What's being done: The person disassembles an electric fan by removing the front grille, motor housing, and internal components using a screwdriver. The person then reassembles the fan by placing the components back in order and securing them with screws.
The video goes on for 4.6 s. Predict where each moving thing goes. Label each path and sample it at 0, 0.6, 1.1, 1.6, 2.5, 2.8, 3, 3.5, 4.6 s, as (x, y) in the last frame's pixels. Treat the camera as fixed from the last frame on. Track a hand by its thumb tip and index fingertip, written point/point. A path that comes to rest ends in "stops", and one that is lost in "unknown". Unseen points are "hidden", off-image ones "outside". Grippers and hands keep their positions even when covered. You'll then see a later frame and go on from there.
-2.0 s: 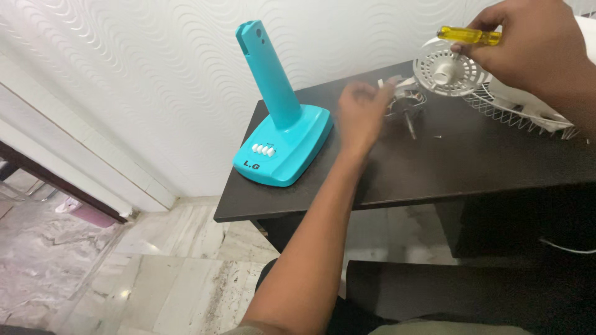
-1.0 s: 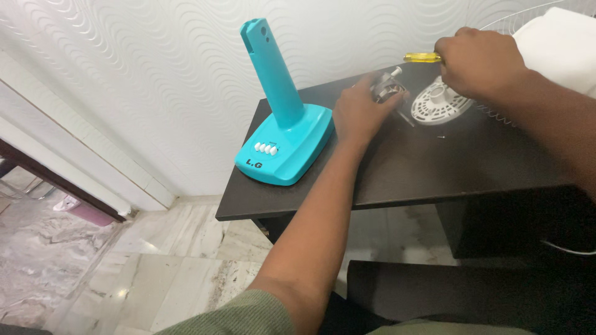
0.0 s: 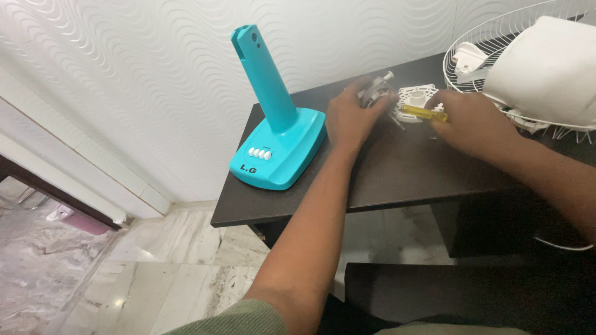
yellow-handled screwdriver: (432, 114) (449, 116) (456, 122) (472, 134) stops
round white perforated motor cover: (418, 101) (418, 101) (418, 101) (418, 101) (418, 101) (418, 101) (413, 102) (414, 106) (431, 26)
metal fan motor with shaft: (377, 94) (375, 98) (382, 99) (382, 99) (382, 99) (375, 102) (371, 102) (371, 104) (361, 89)
left hand: (396, 98)/(370, 80) (344, 74)/(349, 77) (317, 89)/(342, 67) (343, 69)/(386, 49) (395, 68)/(371, 55) (391, 76)/(370, 87) (375, 77)/(361, 87) (375, 82)/(359, 88) (321, 62)/(333, 83)
right hand: (429, 122)/(436, 108) (452, 127)/(462, 121) (415, 94)/(414, 89) (399, 97)/(392, 85) (435, 127)/(433, 129) (434, 118)/(424, 114) (431, 113)/(417, 96) (418, 106)/(409, 102) (436, 26)/(433, 19)

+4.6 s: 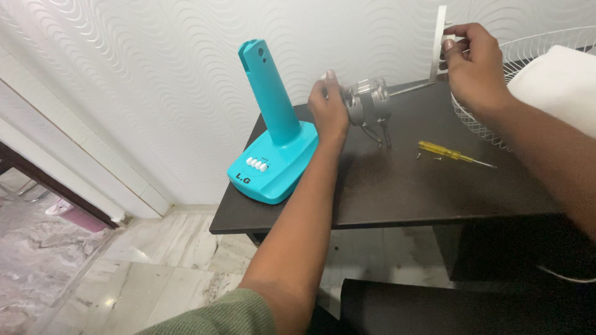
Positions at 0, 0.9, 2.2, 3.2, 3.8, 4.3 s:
round white perforated motor cover: (440, 44) (435, 63) (396, 96) (405, 92) stops
metal fan motor with shaft: (367, 101) (366, 106) (379, 107) (390, 106) stops
left hand: (330, 73)/(340, 93) (323, 84)/(339, 96) (355, 99)/(350, 109) (362, 326)/(344, 301) (353, 322)/(345, 296) (415, 180)/(423, 179)
right hand: (446, 44)/(443, 37) (449, 49)/(437, 54) (374, 131)/(405, 71) (378, 138)/(414, 79) (376, 137)/(413, 80) (390, 127)/(413, 84)

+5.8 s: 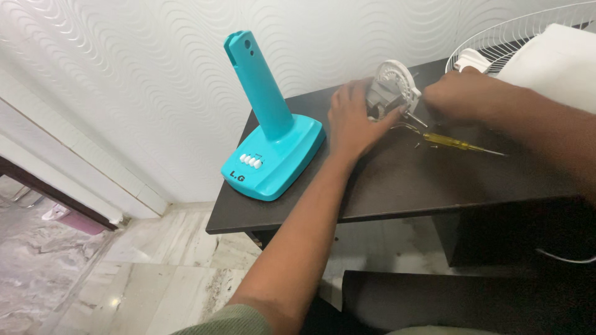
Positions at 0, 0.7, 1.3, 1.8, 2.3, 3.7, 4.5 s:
round white perforated motor cover: (398, 85) (394, 85) (395, 48) (381, 47) (378, 59) (370, 53) (379, 48)
metal fan motor with shaft: (383, 99) (378, 100) (376, 65) (361, 71) (363, 80) (362, 80) (370, 78)
left hand: (400, 109)/(368, 81) (381, 117)/(328, 102) (370, 75)/(320, 65) (349, 78)/(338, 60) (343, 80)/(349, 58) (336, 76)/(357, 77) (349, 80)/(368, 78)
right hand: (445, 118)/(447, 114) (377, 111)/(397, 85) (376, 81)/(394, 43) (387, 77)/(383, 44) (389, 82)/(410, 20) (386, 61)/(386, 51) (364, 81)/(396, 41)

